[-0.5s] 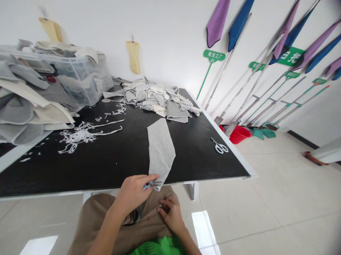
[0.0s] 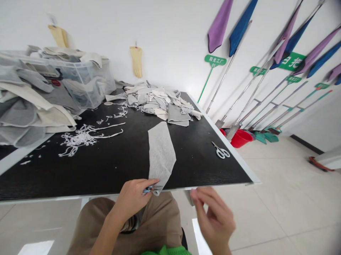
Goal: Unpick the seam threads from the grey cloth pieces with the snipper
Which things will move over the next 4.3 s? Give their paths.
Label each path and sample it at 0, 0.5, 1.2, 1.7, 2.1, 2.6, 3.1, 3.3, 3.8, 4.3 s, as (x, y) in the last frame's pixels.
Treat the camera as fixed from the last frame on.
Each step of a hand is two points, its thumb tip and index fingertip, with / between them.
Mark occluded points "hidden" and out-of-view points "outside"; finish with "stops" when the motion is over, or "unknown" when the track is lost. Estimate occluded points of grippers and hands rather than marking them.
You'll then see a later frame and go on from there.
grey cloth piece: (161, 154) (160, 161) (160, 152) (161, 149) (161, 151) (161, 150) stops
blue-handled thread snipper: (150, 190) (150, 193) (148, 190) (146, 183) (145, 181) (150, 176) (148, 174) (152, 175) stops
left hand: (148, 190)/(158, 181) (146, 191)/(159, 181) (146, 189)/(157, 181) (153, 182)/(156, 186) (156, 177)/(156, 185) (160, 173)/(155, 183) (158, 170)/(155, 177) (162, 171)/(155, 181) stops
right hand: (191, 196)/(188, 192) (130, 127)/(127, 128) (165, 170)/(162, 164) (159, 183)/(157, 178) (164, 175)/(160, 176) (161, 181)/(161, 170) (174, 174)/(172, 169) (172, 175)/(169, 171) (170, 173)/(172, 167) (178, 169)/(179, 164)

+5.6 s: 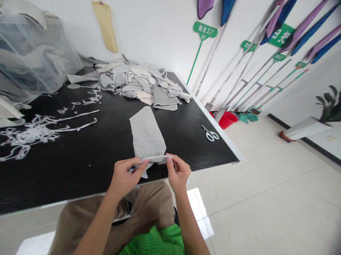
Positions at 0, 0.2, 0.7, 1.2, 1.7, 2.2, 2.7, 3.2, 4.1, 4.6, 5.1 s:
grey cloth piece: (148, 138) (149, 138) (149, 139) (148, 139) (147, 136) (147, 137) (148, 137) (149, 137) (149, 145) stops
blue-handled thread snipper: (134, 168) (134, 168) (134, 167) (135, 168) (135, 167) (137, 168) (135, 167) (134, 166) (161, 195) (163, 191) (166, 191)
left hand: (146, 161)/(138, 174) (146, 162)/(137, 174) (145, 161)/(138, 173) (147, 162)/(141, 172) (148, 164)/(142, 172) (149, 164)/(141, 174) (146, 162)/(145, 165) (146, 161)/(144, 163) (155, 199)/(165, 200) (159, 196)/(165, 194) (164, 194)/(169, 199)
right hand: (168, 159)/(165, 156) (169, 160)/(165, 155) (169, 160)/(165, 158) (167, 160)/(164, 158) (165, 161)/(162, 158) (164, 158)/(160, 157) (165, 160)/(162, 157) (169, 163)/(168, 163) (172, 176)/(171, 178) (173, 179)/(171, 181) (174, 180)/(173, 180)

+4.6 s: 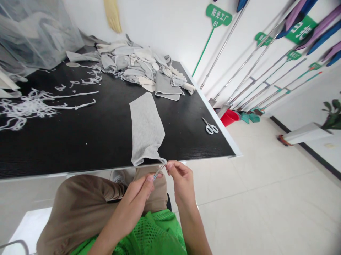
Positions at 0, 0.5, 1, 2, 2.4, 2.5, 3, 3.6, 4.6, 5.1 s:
blue-handled thread snipper: (158, 174) (160, 173) (161, 171) (158, 173) (160, 172) (159, 171) (158, 170) (148, 178) (95, 169) (59, 163)
left hand: (153, 177)/(159, 177) (158, 176)/(163, 182) (162, 174)/(167, 173) (162, 172)/(167, 169) (162, 175)/(167, 164) (162, 174)/(166, 162) (160, 172)/(164, 164) (149, 180)/(155, 177) unknown
right hand: (169, 163)/(167, 165) (169, 164)/(168, 165) (169, 166)/(166, 168) (169, 165)/(167, 168) (170, 166)/(169, 168) (170, 166)/(170, 170) (170, 164)/(169, 166) (172, 164)/(172, 167) (73, 86)/(71, 91) (25, 94)/(18, 97)

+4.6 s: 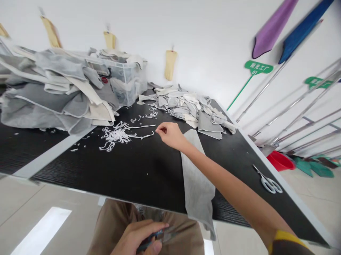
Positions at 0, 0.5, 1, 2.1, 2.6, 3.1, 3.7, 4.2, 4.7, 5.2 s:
grey cloth piece: (198, 183) (198, 183) (198, 183) (199, 171) (197, 159) (197, 156) (198, 155) (198, 157) (201, 159) (201, 161)
blue-handled thread snipper: (163, 212) (142, 197) (141, 203) (189, 201) (194, 175) (195, 170) (195, 170) (193, 170) (195, 172) (194, 173)
right hand: (157, 130)/(155, 133) (121, 128)/(117, 129) (116, 123)/(118, 124) (220, 221)/(208, 208) (236, 188)/(226, 183) (226, 196)/(228, 203) (211, 187)/(210, 178) (202, 185)/(204, 184) (203, 190)/(199, 187) (204, 191)/(203, 193)

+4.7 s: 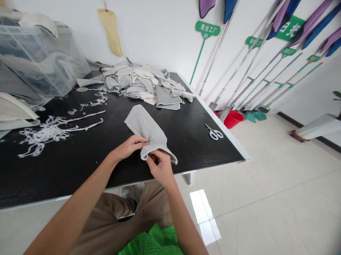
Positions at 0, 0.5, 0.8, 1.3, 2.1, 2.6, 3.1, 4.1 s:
grey cloth piece: (149, 131) (149, 132) (152, 132) (153, 134) (151, 134) (151, 139) (148, 139) (148, 144)
blue-handled thread snipper: (143, 144) (141, 145) (143, 146) (137, 157) (132, 162) (132, 164) (131, 165) (137, 178)
left hand: (149, 145)/(144, 151) (149, 147)/(147, 153) (150, 147)/(152, 152) (147, 157)/(146, 154) (142, 158)/(142, 160) (141, 158)/(142, 163) (138, 159)/(140, 160) (144, 165)/(146, 165)
right hand: (147, 156)/(143, 155) (147, 156)/(146, 158) (148, 156)/(150, 161) (148, 158)/(150, 162) (145, 162)/(148, 154) (147, 162)/(148, 160) (147, 170)/(146, 160) (152, 177)/(161, 176)

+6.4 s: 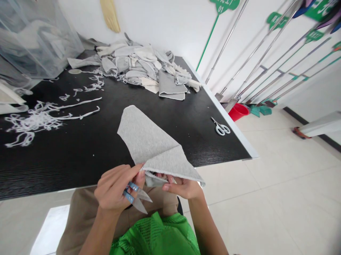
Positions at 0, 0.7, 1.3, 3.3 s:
blue-handled thread snipper: (135, 195) (130, 197) (123, 194) (143, 187)
left hand: (140, 169)/(144, 167) (136, 169)/(139, 167) (129, 167)/(134, 166) (141, 202)/(148, 181)
right hand: (161, 188)/(169, 185) (162, 195)/(170, 192) (164, 194)/(173, 191) (155, 186)/(158, 187)

